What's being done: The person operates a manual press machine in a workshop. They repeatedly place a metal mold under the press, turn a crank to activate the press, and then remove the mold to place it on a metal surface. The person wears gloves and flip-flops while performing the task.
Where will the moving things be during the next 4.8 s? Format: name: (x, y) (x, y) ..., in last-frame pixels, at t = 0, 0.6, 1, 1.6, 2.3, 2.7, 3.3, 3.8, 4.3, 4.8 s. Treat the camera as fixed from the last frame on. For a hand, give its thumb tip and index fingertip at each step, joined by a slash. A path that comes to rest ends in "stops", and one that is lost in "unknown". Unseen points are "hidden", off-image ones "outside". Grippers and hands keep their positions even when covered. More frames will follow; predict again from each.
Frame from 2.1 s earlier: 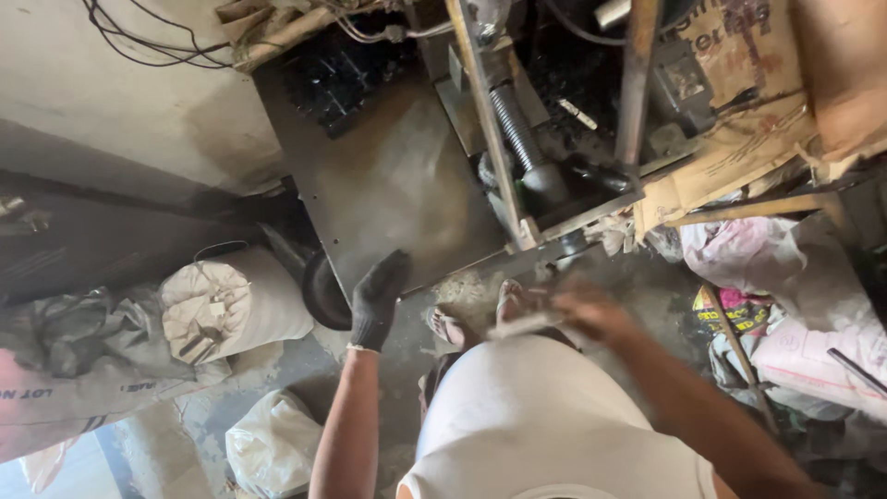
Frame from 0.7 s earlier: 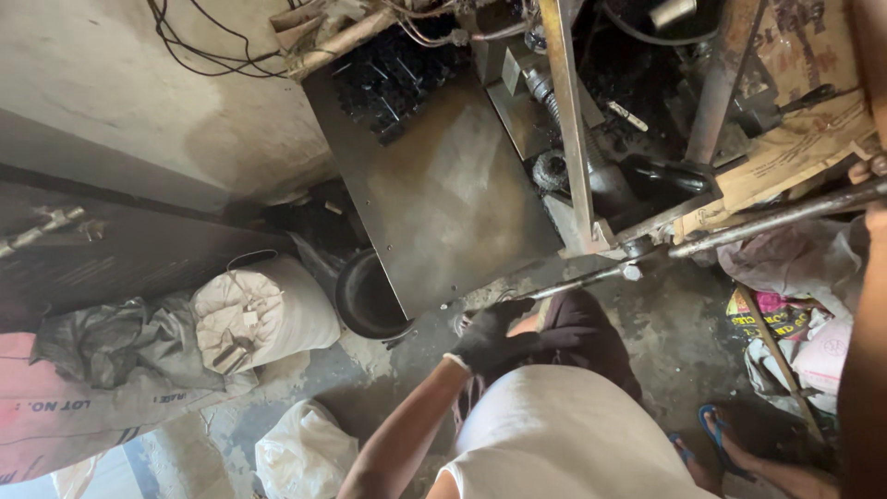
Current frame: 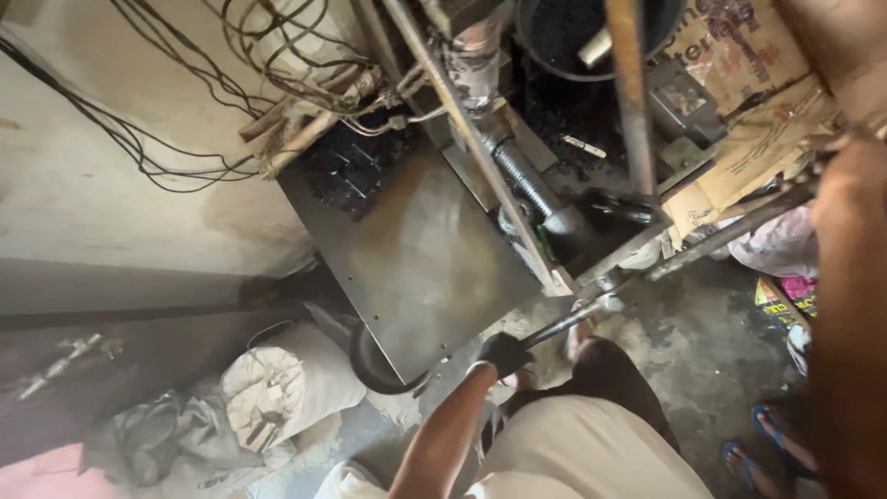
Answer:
long steel crank handle: (610, 297) (598, 299) (582, 299) (582, 306) (596, 301) (611, 301) stops
black switch lever: (742, 105) (742, 105) (742, 105) (672, 77) (693, 69) (694, 67) (698, 68) (702, 66) (709, 68) (713, 74)
left hand: (533, 358)/(519, 356) (513, 379)/(498, 378) (554, 323)/(551, 321) (558, 333)/(551, 331) (568, 331)/(562, 330) (587, 329)/(577, 323) (595, 327)/(579, 336) stops
right hand: (846, 154)/(824, 155) (786, 147)/(759, 151) (804, 134)/(807, 123) (680, 75)/(675, 51) (700, 75)/(688, 54) (697, 73)/(689, 49) (699, 75)/(693, 49) (702, 72)/(696, 45) (710, 73)/(702, 48) (715, 73)/(708, 54)

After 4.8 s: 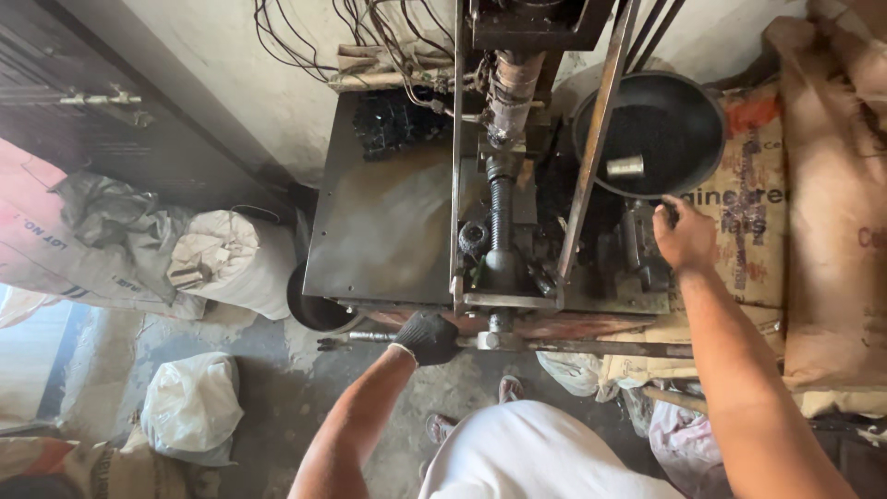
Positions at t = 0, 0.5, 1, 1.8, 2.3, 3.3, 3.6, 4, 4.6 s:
small steel cup: (625, 168) (625, 168) (625, 168) (625, 168) (625, 168) (625, 168) (632, 166) (603, 129) (672, 130)
black switch lever: (668, 218) (675, 203) (663, 247) (667, 290) (675, 283) hidden hidden hidden hidden
left hand: (459, 347)/(451, 342) (458, 337)/(446, 335) (450, 341)/(444, 336) (456, 329)/(452, 320) (459, 339)/(445, 338) (458, 338)/(445, 336) (454, 343)/(443, 342) (455, 335)/(449, 336) (454, 336)/(444, 334)
right hand: (659, 207)/(665, 195) (676, 192)/(673, 184) (654, 238)/(667, 235) (662, 275)/(671, 258) (670, 272)/(669, 260) (682, 225)/(694, 223) (643, 160)/(651, 163) (627, 129)/(617, 139) (685, 127)/(685, 129)

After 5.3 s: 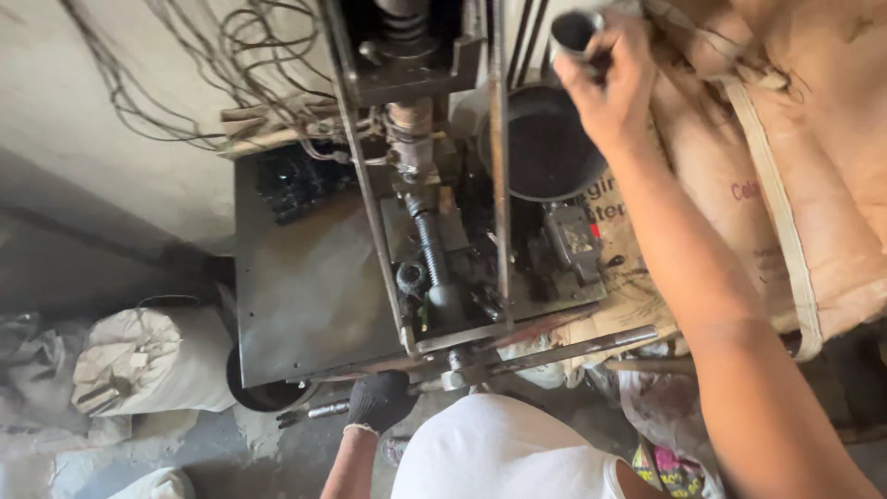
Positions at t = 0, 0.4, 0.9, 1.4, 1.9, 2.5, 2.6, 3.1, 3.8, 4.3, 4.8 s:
long steel crank handle: (457, 378) (466, 376) (469, 366) (472, 365) (473, 364) (481, 363) (483, 365) (481, 368) (488, 360) (499, 357) (503, 361)
small steel cup: (577, 35) hidden hidden hidden (575, 147) stops
black switch lever: (613, 262) (613, 262) (613, 262) (613, 262) (613, 262) (604, 201) (605, 204) (609, 200) (621, 202) (648, 271) (646, 245)
left hand: (416, 392)/(404, 391) (417, 394)/(406, 391) (416, 388)/(406, 383) (408, 394)/(392, 393) (399, 387)/(386, 388) (405, 386)/(393, 389) (405, 387)/(393, 391) (398, 390)/(390, 394) (399, 384)/(395, 385) (384, 388)/(384, 389) (388, 390)/(392, 387)

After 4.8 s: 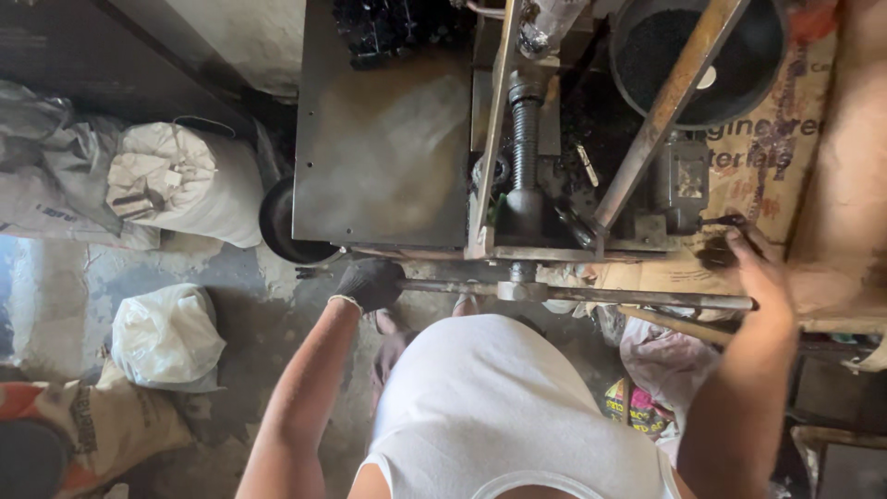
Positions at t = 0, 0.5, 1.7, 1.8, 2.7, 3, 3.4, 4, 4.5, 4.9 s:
long steel crank handle: (518, 291) (516, 302) (516, 286) (520, 291) (528, 300) (531, 303) (542, 303) (504, 262) (499, 268) (499, 268)
metal mold half with guide pins: hidden hidden hidden hidden hidden hidden hidden hidden (501, 66) (434, 72)
metal mold half with round cavities: hidden hidden hidden hidden hidden hidden hidden hidden (528, 92) (448, 104)
left hand: (395, 287)/(399, 285) (392, 291)/(399, 285) (393, 280)/(388, 280) (396, 284)/(384, 285) (448, 297)/(452, 287) (368, 237)/(377, 226) (368, 236)/(375, 227) (407, 189)/(415, 177) (500, 48)/(468, 23) (428, 91)/(409, 54)
right hand: (731, 234)/(731, 221) (565, 80)/(569, 63) unknown

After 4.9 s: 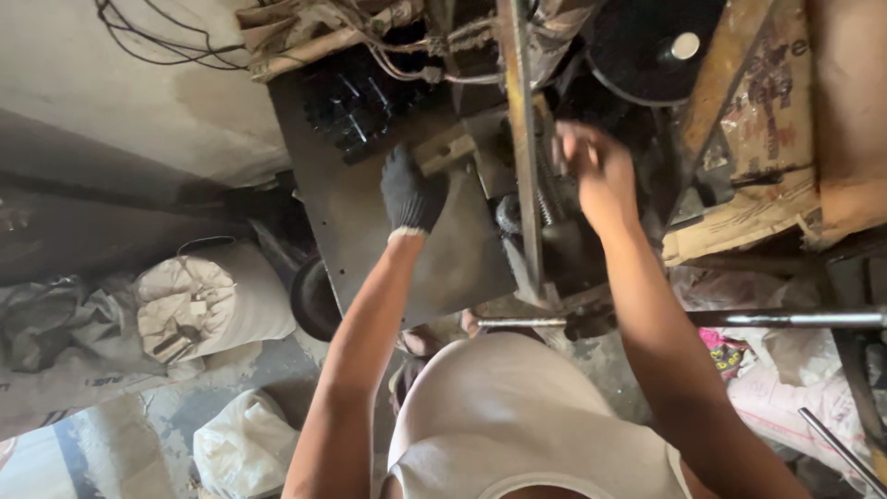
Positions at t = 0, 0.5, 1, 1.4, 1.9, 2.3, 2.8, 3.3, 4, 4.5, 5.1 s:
metal mold half with guide pins: (441, 147) (404, 259) (426, 233) (441, 246) (404, 273) (379, 279) (380, 278) (385, 278) (376, 282) (410, 272) (467, 134)
metal mold half with round cavities: (449, 155) (427, 245) (448, 220) (463, 250) (440, 244) (440, 244) (440, 244) (438, 244) (422, 267) (430, 273) (486, 138)
black molded plastic ring cluster: hidden hidden hidden hidden (433, 258) (436, 247) (429, 149) hidden hidden hidden hidden
left hand: (440, 167)/(410, 139) (435, 275)/(387, 234) (446, 259)/(421, 207) (458, 273)/(450, 205) (426, 301)/(384, 241) (404, 315)/(340, 255) (402, 313)/(343, 257) (405, 313)/(353, 258) (394, 317)/(358, 256) (424, 309)/(391, 265) (484, 161)/(451, 139)
right hand: (570, 142)/(559, 138) (579, 247)/(587, 238) (581, 239)/(586, 238) (581, 233)/(587, 229) (552, 272)/(553, 266) (454, 234)/(465, 228) (453, 141)/(460, 146) (450, 236)/(436, 202) (429, 309)/(398, 264) (480, 300)/(477, 262) (597, 238)/(603, 223)

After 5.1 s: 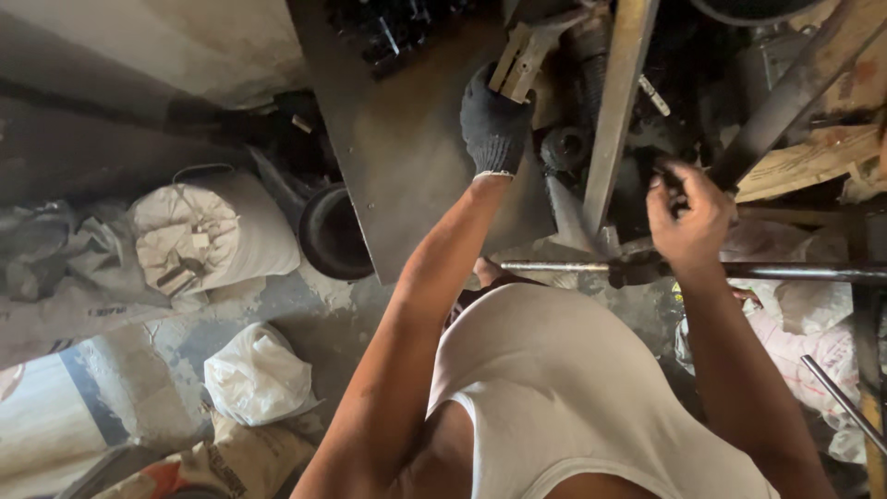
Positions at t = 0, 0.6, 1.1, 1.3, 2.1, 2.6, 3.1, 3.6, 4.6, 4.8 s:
long steel crank handle: (631, 272) (631, 272) (631, 272) (631, 272) (591, 261) (599, 256) (598, 268) (600, 264) (548, 256) (546, 251)
metal mold half with guide pins: (513, 60) (536, 35) hidden hidden hidden hidden hidden hidden hidden hidden
metal mold half with round cavities: (529, 67) (549, 34) hidden hidden hidden hidden hidden hidden hidden hidden
black switch lever: hidden (849, 123) (849, 123) (849, 123) (849, 123) (849, 123) (849, 123) (849, 123) (849, 123) (801, 94)
left hand: (529, 92)/(494, 64) (534, 45)/(516, 20) (566, 39)/(544, 32) (562, 46)/(544, 33) (429, 251)/(421, 228) (439, 251)/(440, 229) (524, 294)/(522, 266) (481, 297)/(469, 296) (518, 276)/(513, 275) (519, 277)/(517, 274)
right hand: (655, 183)/(664, 166) (650, 184)/(654, 173) (657, 190)/(660, 184) (662, 183)/(665, 177) (679, 250)/(704, 227) (630, 272)/(612, 276) unknown

